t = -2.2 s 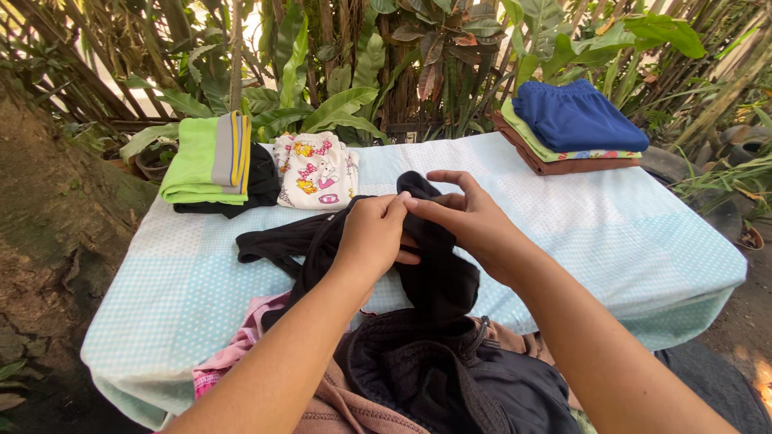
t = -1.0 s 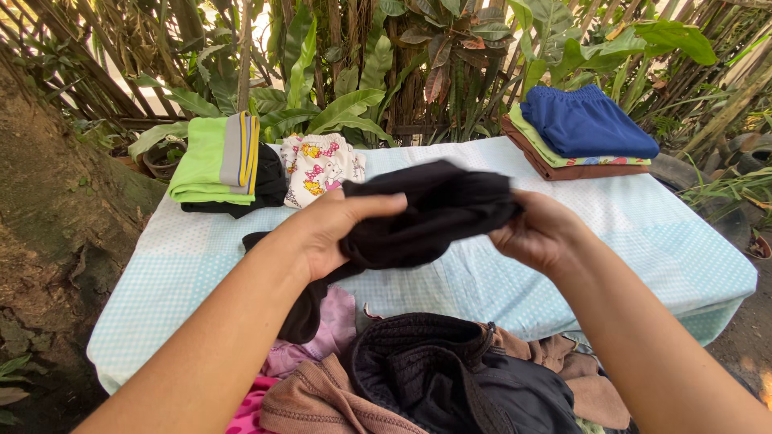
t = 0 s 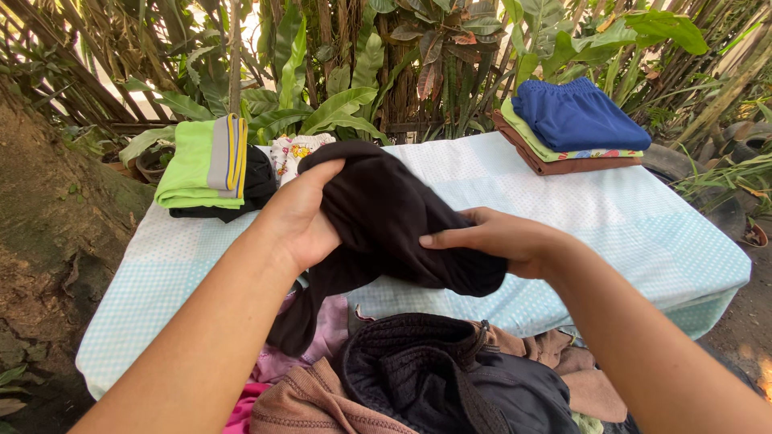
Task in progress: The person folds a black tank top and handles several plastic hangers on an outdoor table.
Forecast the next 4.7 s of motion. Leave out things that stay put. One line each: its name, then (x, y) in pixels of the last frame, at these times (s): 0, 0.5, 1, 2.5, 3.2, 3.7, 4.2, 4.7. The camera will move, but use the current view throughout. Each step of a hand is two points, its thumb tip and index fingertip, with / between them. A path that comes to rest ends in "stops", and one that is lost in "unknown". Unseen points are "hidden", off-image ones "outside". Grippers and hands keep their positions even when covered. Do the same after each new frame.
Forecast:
black tank top with white lettering: (380, 223) (412, 228) (394, 235) (401, 232) (389, 222) (375, 236) (405, 225) (399, 218)
left hand: (349, 158)/(372, 158) (368, 181)/(393, 195) (350, 163)/(376, 166) (400, 238)/(375, 265) (269, 158)/(301, 163) (298, 222)/(304, 234) (286, 216)/(281, 214) (275, 211)/(286, 218)
right hand: (433, 222)/(428, 235) (504, 171)/(485, 167) (475, 178)/(489, 171) (410, 257)/(417, 240) (599, 161)/(580, 165) (461, 235)/(457, 229) (533, 199)/(565, 181) (502, 212)/(500, 208)

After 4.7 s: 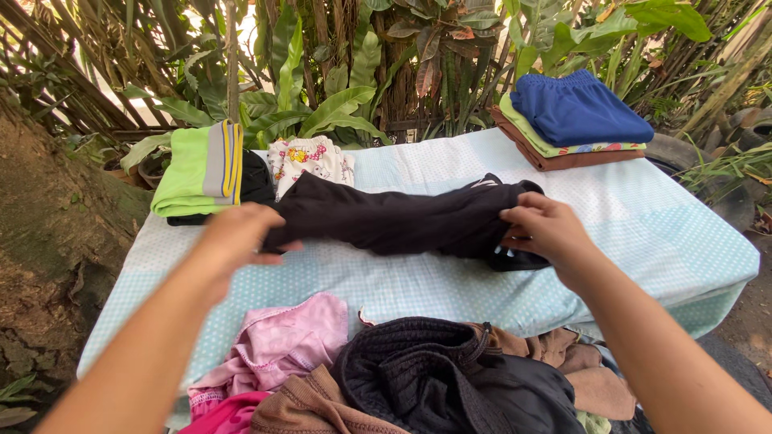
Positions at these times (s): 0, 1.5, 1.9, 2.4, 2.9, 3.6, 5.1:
black tank top with white lettering: (398, 221) (380, 251) (381, 246) (391, 202) (404, 189) (446, 221) (438, 240)
left hand: (274, 218)/(285, 224) (219, 241)/(216, 243) (232, 224)/(231, 228) (221, 161)/(219, 131) (284, 139)/(286, 135) (278, 268)/(280, 256) (392, 191)/(387, 168)
right hand: (503, 210)/(501, 206) (531, 241)/(519, 252) (532, 237)/(520, 225) (575, 151)/(578, 140) (567, 111)/(541, 120) (579, 289)/(578, 287) (453, 253)/(457, 215)

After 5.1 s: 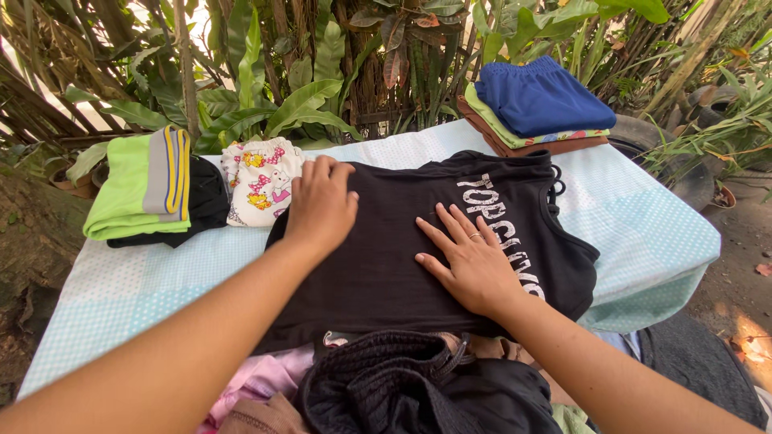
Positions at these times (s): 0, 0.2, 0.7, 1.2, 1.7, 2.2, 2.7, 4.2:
left hand: (354, 198)/(348, 174) (338, 188)/(324, 177) (348, 189)/(334, 172) (340, 193)/(349, 191) (377, 170)/(365, 176) (326, 131)/(335, 138) (278, 134)/(272, 122) (282, 142)/(269, 133)
right hand: (419, 260)/(422, 220) (421, 260)/(423, 220) (423, 262)/(425, 222) (421, 263)/(424, 223) (421, 260)/(425, 221) (421, 259)/(424, 220) (427, 240)/(429, 212) (473, 149)/(478, 139)

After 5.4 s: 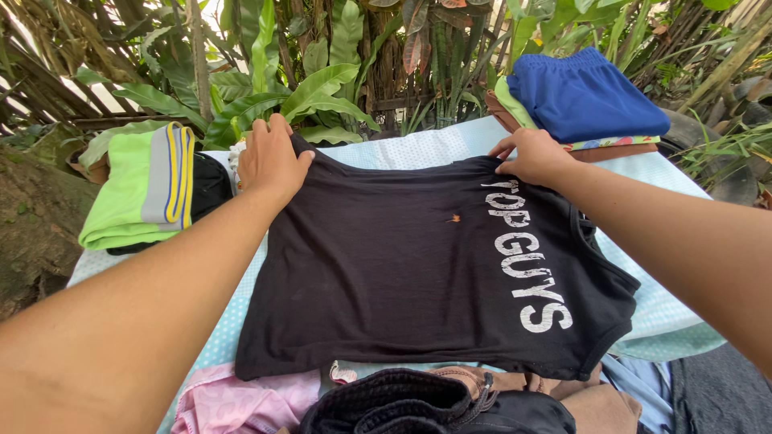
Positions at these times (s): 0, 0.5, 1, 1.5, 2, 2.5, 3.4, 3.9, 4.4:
black tank top with white lettering: (416, 265) (417, 261) (423, 238) (424, 257) (414, 60) (390, 272) (385, 249) stops
left hand: (309, 155)/(284, 133) (284, 120)/(277, 125) (265, 112)/(266, 102) (260, 161)/(263, 156) outside (197, 344)/(200, 336) (232, 238)/(216, 236) (236, 253)/(220, 238) (341, 288)/(350, 264)
right hand: (499, 171)/(490, 155) (494, 170)/(503, 163) (560, 115)/(556, 108) (582, 181)/(587, 175) (650, 62)/(674, 53) (555, 357)/(554, 336) (507, 239)/(524, 228) (502, 244)/(521, 236) (414, 303)/(405, 267)

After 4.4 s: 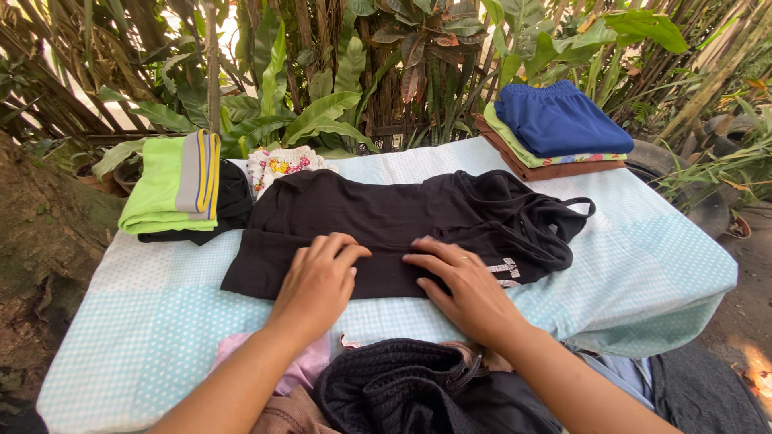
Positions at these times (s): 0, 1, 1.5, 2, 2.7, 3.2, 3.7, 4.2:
black tank top with white lettering: (396, 239) (393, 235) (395, 248) (392, 250) (388, 256) (433, 261) (399, 255) (405, 255)
left hand: (353, 271)/(361, 250) (313, 184)/(299, 171) (253, 197)/(256, 200) (275, 222)/(261, 207) (282, 210)/(278, 199) (439, 209)/(454, 197) (514, 269)/(496, 213) (518, 276)/(501, 215)
right hand: (419, 285)/(411, 252) (467, 183)/(457, 161) (502, 217)/(502, 205) (496, 230)/(498, 220) (472, 217)/(466, 203) (563, 223)/(564, 196) (674, 232)/(660, 230) (651, 238)/(649, 222)

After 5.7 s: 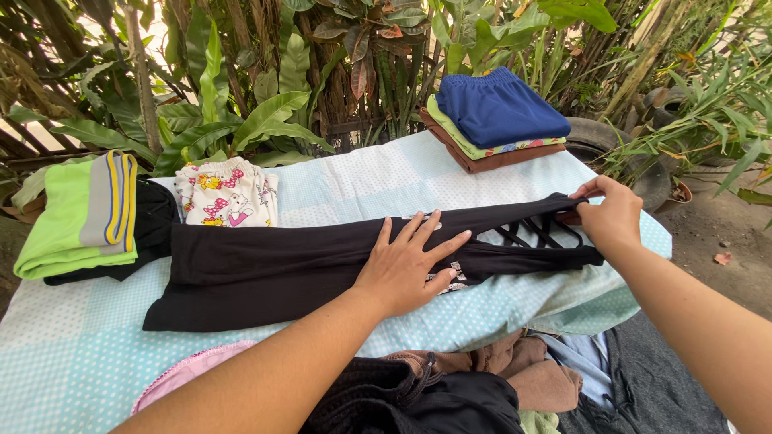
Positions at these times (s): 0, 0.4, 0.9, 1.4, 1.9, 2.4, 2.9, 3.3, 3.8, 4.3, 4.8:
black tank top with white lettering: (356, 259) (352, 261) (360, 261) (347, 264) (329, 266) (417, 252) (407, 259) (411, 256) (399, 263) (411, 253) (432, 248)
left hand: (453, 273)/(468, 234) (453, 272)/(463, 227) (300, 284)/(273, 233) (213, 262)/(178, 278) (158, 239)/(138, 230) (337, 246)/(316, 218) (313, 255)/(299, 218) (299, 251)/(275, 222) (307, 259)/(283, 226) (339, 249)/(327, 213) (367, 270)/(355, 231)
right hand: (577, 205)/(574, 194) (504, 194)/(486, 172) (428, 249)/(426, 211) (403, 250)/(403, 210) (356, 289)/(351, 247) (364, 221)/(355, 214) (356, 249)/(355, 220) (327, 284)/(319, 236) (340, 246)/(372, 214) (361, 232)/(357, 210) (367, 233)/(373, 192)

